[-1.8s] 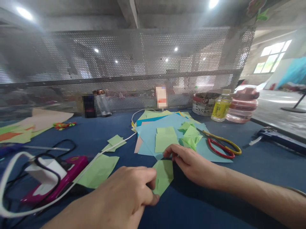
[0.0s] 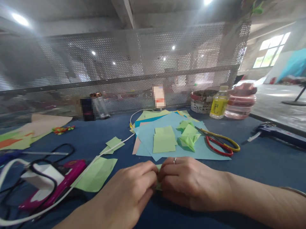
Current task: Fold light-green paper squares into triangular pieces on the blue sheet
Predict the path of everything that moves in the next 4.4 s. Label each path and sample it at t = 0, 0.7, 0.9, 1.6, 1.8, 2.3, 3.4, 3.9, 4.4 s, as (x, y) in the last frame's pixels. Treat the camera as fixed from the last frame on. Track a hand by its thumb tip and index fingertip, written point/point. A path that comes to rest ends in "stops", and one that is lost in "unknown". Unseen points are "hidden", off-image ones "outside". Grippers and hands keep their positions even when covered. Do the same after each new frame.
left hand: (148, 185)/(153, 193) (156, 178)/(154, 188) (156, 179)/(154, 189) (154, 178)/(154, 186) (153, 177)/(153, 185) (152, 179)/(154, 184) (152, 184)/(147, 180) (153, 187)/(153, 183) (151, 185)/(149, 181)
right hand: (164, 193)/(165, 195) (186, 177)/(173, 198) (186, 178)/(174, 199) (188, 178)/(176, 199) (187, 178)/(172, 196) (187, 183)/(173, 202) (186, 186)/(173, 200) (185, 186)/(173, 200) (185, 187)/(173, 202)

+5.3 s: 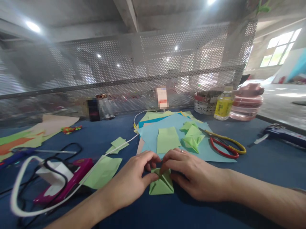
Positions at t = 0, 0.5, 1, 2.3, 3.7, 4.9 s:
light-green folded origami paper: (162, 182) (162, 173) (161, 173) (163, 171) (163, 171) (166, 176)
left hand: (157, 173)/(160, 167) (153, 164)/(161, 170) (149, 181)/(156, 195) (147, 184)/(162, 193) (146, 189)/(160, 197) (151, 179)/(164, 188)
right hand: (177, 174)/(163, 175) (176, 177)/(171, 181) (174, 176)/(165, 179) (172, 175)/(168, 184) (184, 180)/(168, 189) (173, 173)/(168, 178)

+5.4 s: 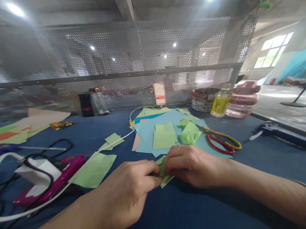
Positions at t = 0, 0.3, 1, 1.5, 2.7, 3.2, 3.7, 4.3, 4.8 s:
left hand: (147, 182)/(162, 194) (146, 181)/(167, 187) (147, 185)/(164, 194) (147, 188)/(167, 193) (146, 194)/(170, 193) (147, 182)/(167, 183) (146, 184)/(163, 194) (146, 182)/(160, 193) (147, 183)/(162, 195)
right hand: (172, 171)/(168, 178) (176, 169)/(172, 181) (177, 169)/(173, 181) (178, 171)/(174, 183) (182, 166)/(168, 174) (176, 161)/(172, 169) (169, 175)/(167, 180) (171, 170)/(170, 179) (172, 172)/(170, 182)

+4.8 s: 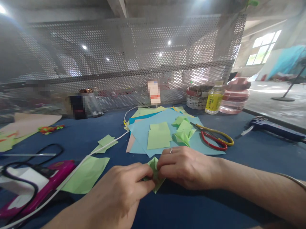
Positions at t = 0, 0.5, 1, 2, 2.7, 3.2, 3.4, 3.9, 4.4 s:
left hand: (139, 185)/(155, 196) (140, 187)/(156, 196) (139, 192)/(158, 196) (138, 198)/(154, 207) (134, 198)/(160, 205) (139, 184)/(156, 190) (137, 176)/(157, 179) (136, 187)/(158, 193) (136, 185)/(158, 190)
right hand: (165, 172)/(164, 182) (166, 172)/(164, 182) (167, 172)/(163, 183) (169, 182)/(166, 189) (172, 165)/(154, 173) (167, 162)/(164, 168) (166, 173)/(165, 178) (166, 178)/(159, 181) (164, 173)/(160, 178)

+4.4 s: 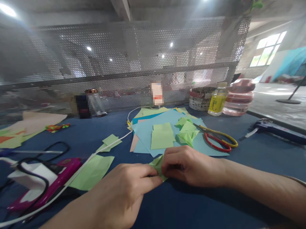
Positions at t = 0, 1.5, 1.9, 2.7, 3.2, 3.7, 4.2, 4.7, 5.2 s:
light-green folded origami paper: (159, 168) (160, 170) (160, 170) (160, 169) (161, 169) (161, 170) (165, 171) (167, 171) (167, 175)
left hand: (141, 183)/(163, 189) (140, 186)/(159, 194) (140, 186)/(158, 193) (144, 187)/(162, 193) (143, 190)/(162, 192) (144, 190)/(160, 195) (141, 188)/(162, 194) (147, 163)/(161, 164) (156, 166)/(161, 166)
right hand: (168, 172)/(165, 178) (172, 174)/(169, 182) (171, 175)/(171, 185) (173, 174)/(165, 181) (180, 177)/(167, 185) (180, 180)/(169, 187) (179, 161)/(167, 169) (170, 156)/(163, 159) (170, 160)/(169, 163)

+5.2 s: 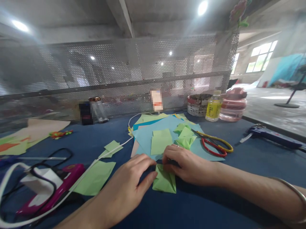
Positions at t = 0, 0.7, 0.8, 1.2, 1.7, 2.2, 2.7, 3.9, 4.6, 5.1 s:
light-green folded origami paper: (164, 179) (157, 172) (157, 171) (156, 169) (155, 169) (156, 171) (156, 167) (154, 169) (154, 171) (157, 171)
left hand: (154, 170)/(159, 170) (156, 167)/(154, 175) (156, 165)/(154, 173) (154, 161)/(151, 171) (147, 169)/(153, 173) (154, 179)/(154, 183) (151, 164)/(150, 170) (155, 173)/(154, 169) (155, 175)/(153, 161) (154, 179)/(154, 164)
right hand: (167, 164)/(166, 168) (164, 161)/(157, 153) (163, 162)/(156, 152) (163, 163)/(159, 160) (167, 165)/(165, 172) (163, 174)/(165, 177) (162, 170)/(163, 169) (160, 170)/(158, 166) (162, 175)/(164, 174) (163, 178)/(163, 173)

